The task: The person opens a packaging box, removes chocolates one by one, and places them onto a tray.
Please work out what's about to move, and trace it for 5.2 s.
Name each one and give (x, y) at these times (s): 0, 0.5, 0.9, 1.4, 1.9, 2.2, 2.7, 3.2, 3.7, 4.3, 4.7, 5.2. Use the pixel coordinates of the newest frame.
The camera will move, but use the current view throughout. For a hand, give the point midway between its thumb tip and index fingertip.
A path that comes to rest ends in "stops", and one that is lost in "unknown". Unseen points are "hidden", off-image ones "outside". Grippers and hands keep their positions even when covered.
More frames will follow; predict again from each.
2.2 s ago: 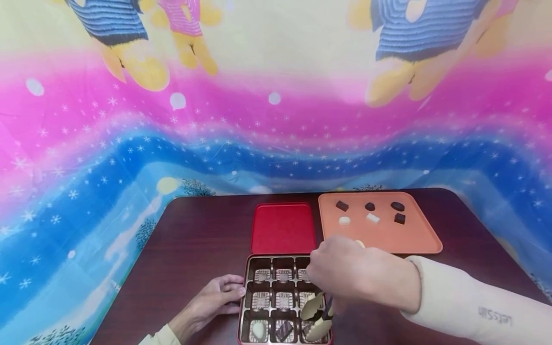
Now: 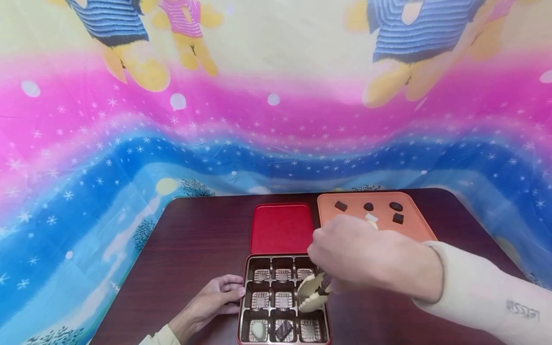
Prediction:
metal tongs with cream tips: (320, 283) (336, 233) (352, 213) (356, 218) (356, 220) (356, 221) (358, 214) (334, 229) (310, 267) (300, 300) (297, 306) (291, 313)
right hand: (344, 272) (356, 229) (366, 211) (371, 215) (371, 216) (370, 217) (372, 211) (353, 227) (332, 259) (319, 292) (315, 301) (309, 301)

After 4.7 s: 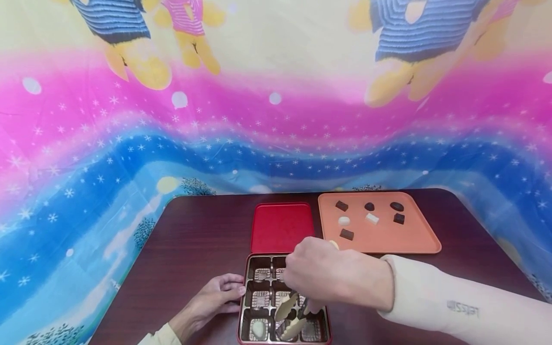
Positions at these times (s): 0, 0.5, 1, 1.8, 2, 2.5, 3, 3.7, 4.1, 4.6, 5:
metal tongs with cream tips: (298, 306) (292, 313) (291, 315) (291, 309) (293, 302) (301, 266) (326, 225) (373, 210) (384, 214) (387, 216) (388, 212)
dark ridged rectangular chocolate: (284, 328) (284, 328) (283, 328) hidden hidden hidden hidden hidden hidden hidden (375, 231)
right hand: (316, 300) (310, 300) (303, 305) (306, 302) (309, 296) (322, 258) (347, 228) (389, 209) (396, 212) (399, 214) (402, 208)

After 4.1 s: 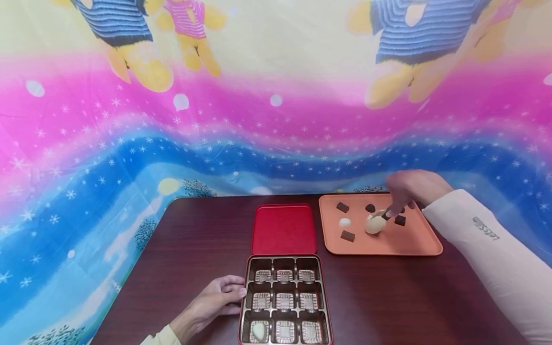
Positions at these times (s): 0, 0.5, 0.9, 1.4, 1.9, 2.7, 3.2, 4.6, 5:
metal tongs with cream tips: (385, 216) (388, 217) (389, 213) (357, 215) (315, 240) (283, 288) (271, 302) (261, 319) (261, 318)
right hand: (397, 214) (400, 215) (403, 210) (377, 214) (338, 244) (299, 282) (283, 296) (264, 301) (264, 304)

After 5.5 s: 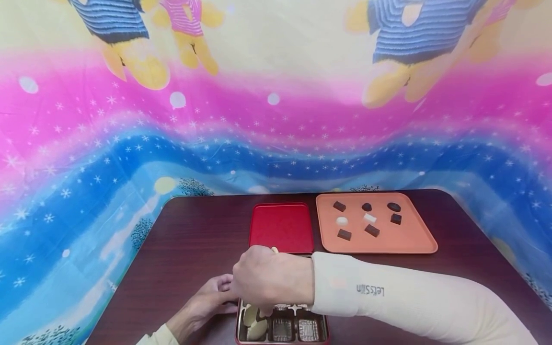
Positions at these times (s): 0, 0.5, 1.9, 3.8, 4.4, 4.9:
metal tongs with cream tips: (258, 314) (260, 307) (319, 210) (410, 212) (413, 214) (413, 209)
right hand: (262, 300) (265, 297) (336, 211) (426, 208) (430, 210) (430, 205)

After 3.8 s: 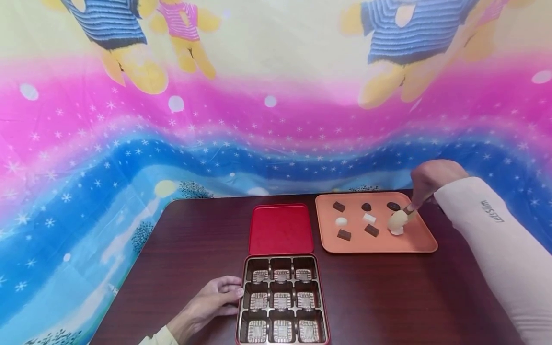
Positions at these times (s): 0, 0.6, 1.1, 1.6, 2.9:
metal tongs with cream tips: (408, 211) (411, 213) (411, 208) (382, 202) hidden
right hand: (424, 207) (428, 209) (428, 204) (401, 207) unknown

